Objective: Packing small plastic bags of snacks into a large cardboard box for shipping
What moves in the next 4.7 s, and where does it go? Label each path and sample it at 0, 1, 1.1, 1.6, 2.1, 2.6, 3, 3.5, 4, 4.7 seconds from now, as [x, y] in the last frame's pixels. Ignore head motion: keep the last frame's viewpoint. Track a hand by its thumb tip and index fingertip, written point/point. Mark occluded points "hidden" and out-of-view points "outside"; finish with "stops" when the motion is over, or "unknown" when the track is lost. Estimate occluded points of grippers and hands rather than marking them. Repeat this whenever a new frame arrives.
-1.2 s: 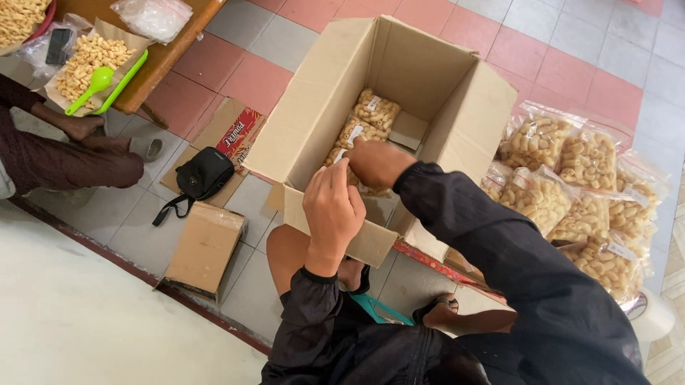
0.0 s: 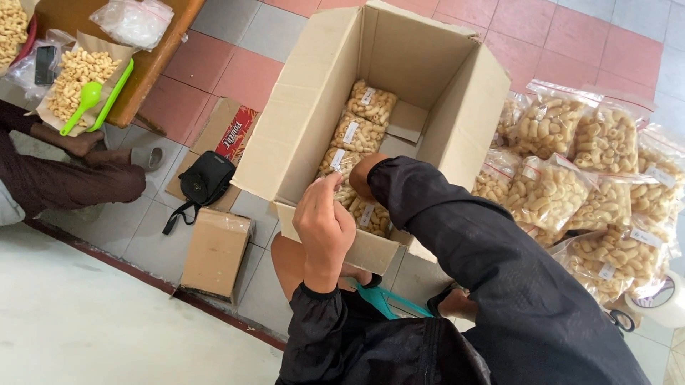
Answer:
clear zip bag of snacks: [547, 194] [547, 194] [547, 194] [547, 194] [547, 194] [547, 194] [547, 194] [547, 194] [556, 208] [527, 242]
left hand: [322, 196]/[342, 178] [329, 200]/[346, 180] [336, 195]/[351, 178] [351, 189]/[354, 172] [430, 209]/[440, 189] [496, 237]/[502, 216] [512, 242]/[518, 223] [531, 269]/[538, 247] [535, 270]/[541, 248] [513, 230]/[513, 210]
right hand: [371, 191]/[377, 193] [357, 189]/[366, 189] [345, 179]/[353, 181] [384, 193]/[389, 193] [478, 245]/[485, 219] outside [671, 256]/outside [526, 233]/[594, 181] [549, 237]/[615, 200] [520, 300]/[573, 237]

